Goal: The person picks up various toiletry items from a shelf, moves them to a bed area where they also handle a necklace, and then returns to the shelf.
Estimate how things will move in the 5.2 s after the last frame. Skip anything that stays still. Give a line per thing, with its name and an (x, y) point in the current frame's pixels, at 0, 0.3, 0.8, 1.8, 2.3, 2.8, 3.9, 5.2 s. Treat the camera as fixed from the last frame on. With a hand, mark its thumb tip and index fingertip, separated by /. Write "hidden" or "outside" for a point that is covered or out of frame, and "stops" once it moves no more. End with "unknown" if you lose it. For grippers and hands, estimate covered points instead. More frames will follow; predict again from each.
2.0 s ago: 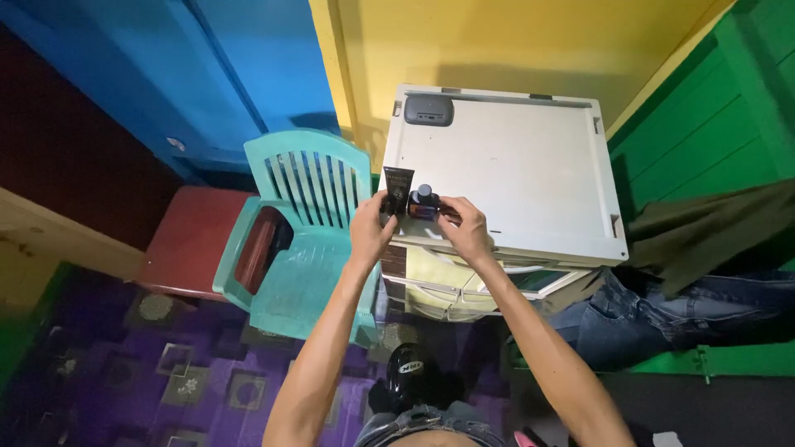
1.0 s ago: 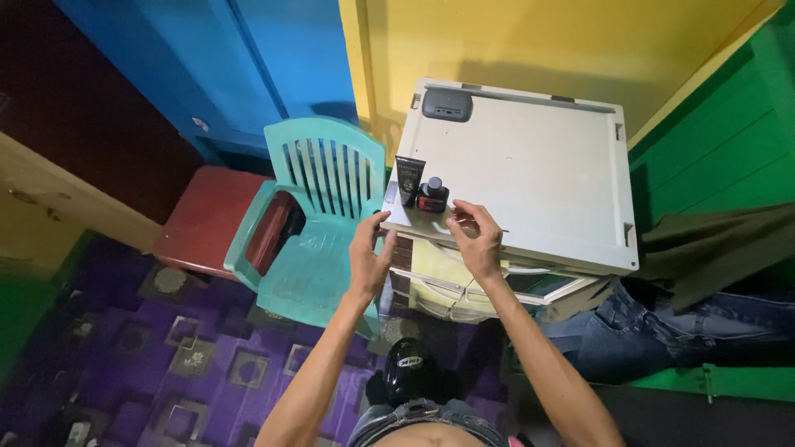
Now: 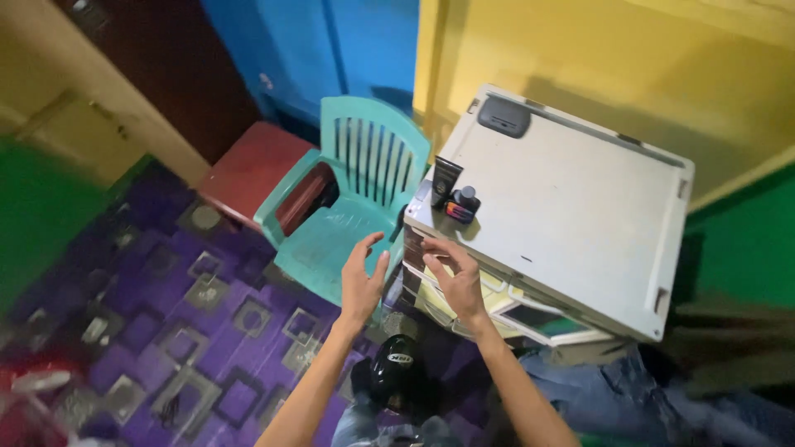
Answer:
left hand: (386, 252)/(383, 234) (343, 287)/(333, 268) (200, 373)/(191, 357) outside outside outside outside outside
right hand: (423, 255)/(424, 239) (381, 270)/(374, 258) (258, 330)/(250, 320) outside outside outside outside outside

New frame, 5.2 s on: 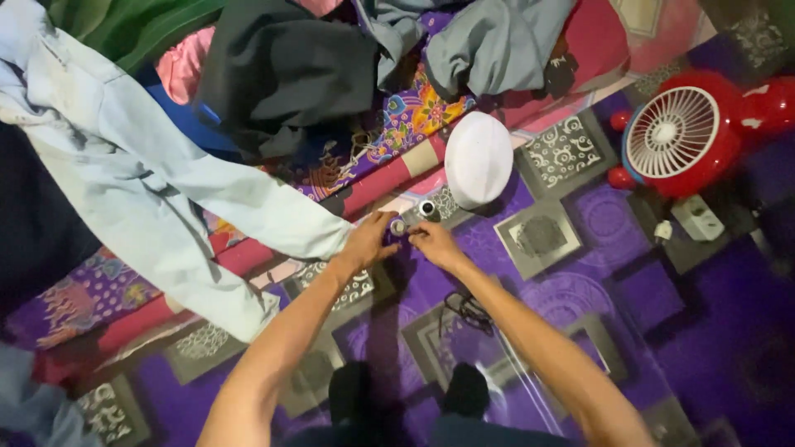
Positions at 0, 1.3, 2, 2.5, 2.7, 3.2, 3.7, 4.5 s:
small clear perfume bottle with gold cap: (397, 228) (425, 197) (423, 193) (417, 192) (417, 193) (413, 201) (414, 197) (420, 199)
left hand: (398, 247)/(398, 212) (418, 174)/(421, 184) (428, 193)/(417, 185) (414, 181)/(415, 178) (413, 182)/(413, 179) (419, 201)/(412, 190) (413, 194)/(410, 184) (416, 200)/(410, 187)
right hand: (410, 239)/(407, 233) (424, 212)/(425, 187) (419, 215)/(425, 192) (421, 208)/(424, 190) (422, 211)/(425, 193) (420, 213)/(424, 196) (422, 208)/(425, 193) (423, 214)/(427, 196)

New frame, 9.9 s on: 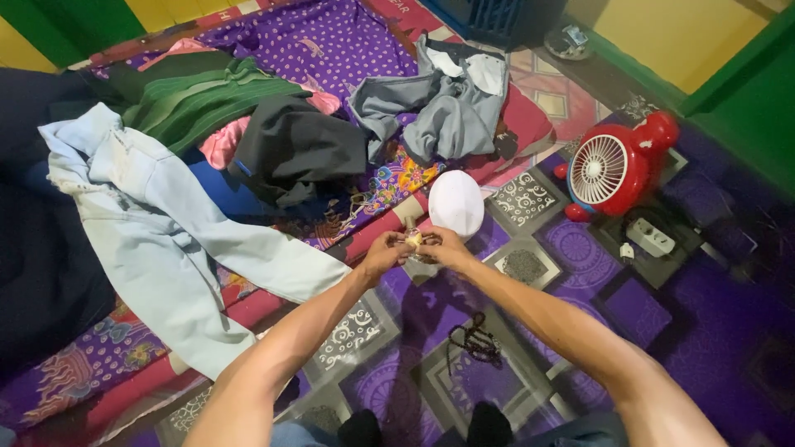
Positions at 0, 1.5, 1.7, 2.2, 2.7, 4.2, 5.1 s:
small clear perfume bottle with gold cap: (414, 240) (415, 183) (440, 140) hidden hidden hidden hidden
left hand: (414, 250)/(405, 237) (414, 192)/(404, 183) (431, 154)/(425, 139) unknown
right hand: (416, 248)/(419, 233) (420, 186)/(424, 175) (455, 144)/(455, 130) unknown

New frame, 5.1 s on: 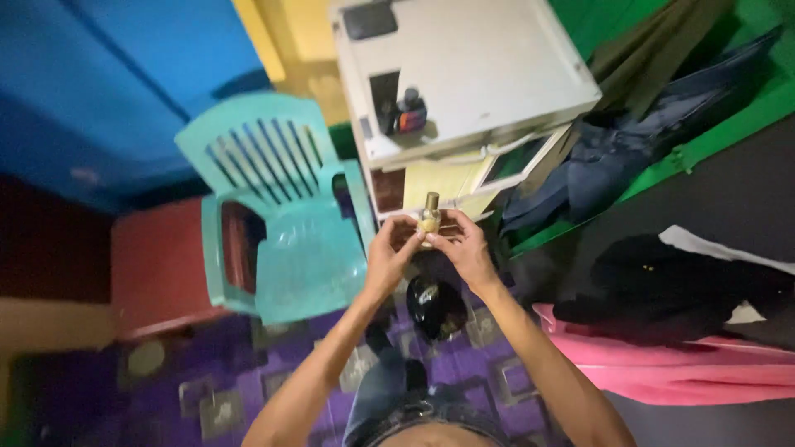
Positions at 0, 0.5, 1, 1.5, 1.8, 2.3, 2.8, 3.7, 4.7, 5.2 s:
small clear perfume bottle with gold cap: (430, 216) (452, 125) (444, 97) (442, 96) (440, 98) stops
left hand: (425, 235)/(416, 223) (442, 161)/(441, 137) (453, 133)/(439, 110) (455, 132)/(438, 113) (456, 134)/(437, 117) (457, 141)/(437, 117) (458, 139)/(448, 113) (415, 122)/(396, 96) (386, 131)/(378, 107) (371, 134)/(360, 118)
right hand: (422, 237)/(432, 212) (446, 145)/(455, 116) (443, 117)/(444, 92) (442, 117)/(444, 92) (441, 117)/(441, 92) (442, 117)/(440, 93) (439, 120)/(438, 94) (446, 122)/(441, 97) (415, 109)/(414, 90) (426, 126)/(424, 116)

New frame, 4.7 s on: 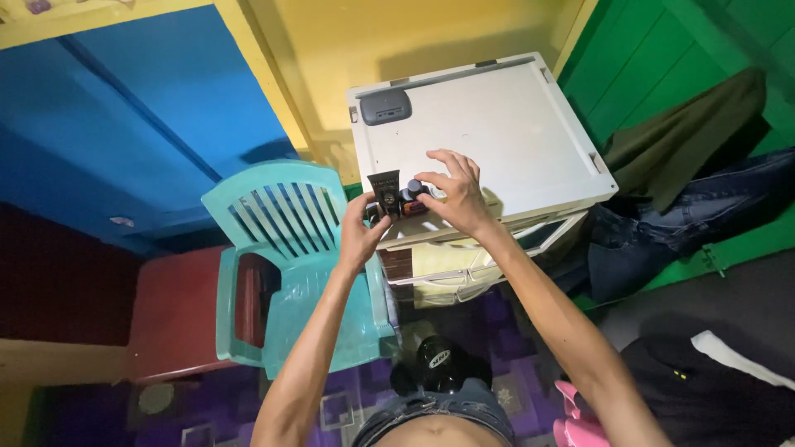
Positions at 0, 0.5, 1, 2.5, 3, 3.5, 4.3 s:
left hand: (389, 217)/(383, 194) (372, 223)/(363, 206) (329, 317)/(313, 300) outside outside outside outside
right hand: (419, 197)/(418, 179) (426, 221)/(424, 212) (366, 300)/(360, 291) outside outside outside outside

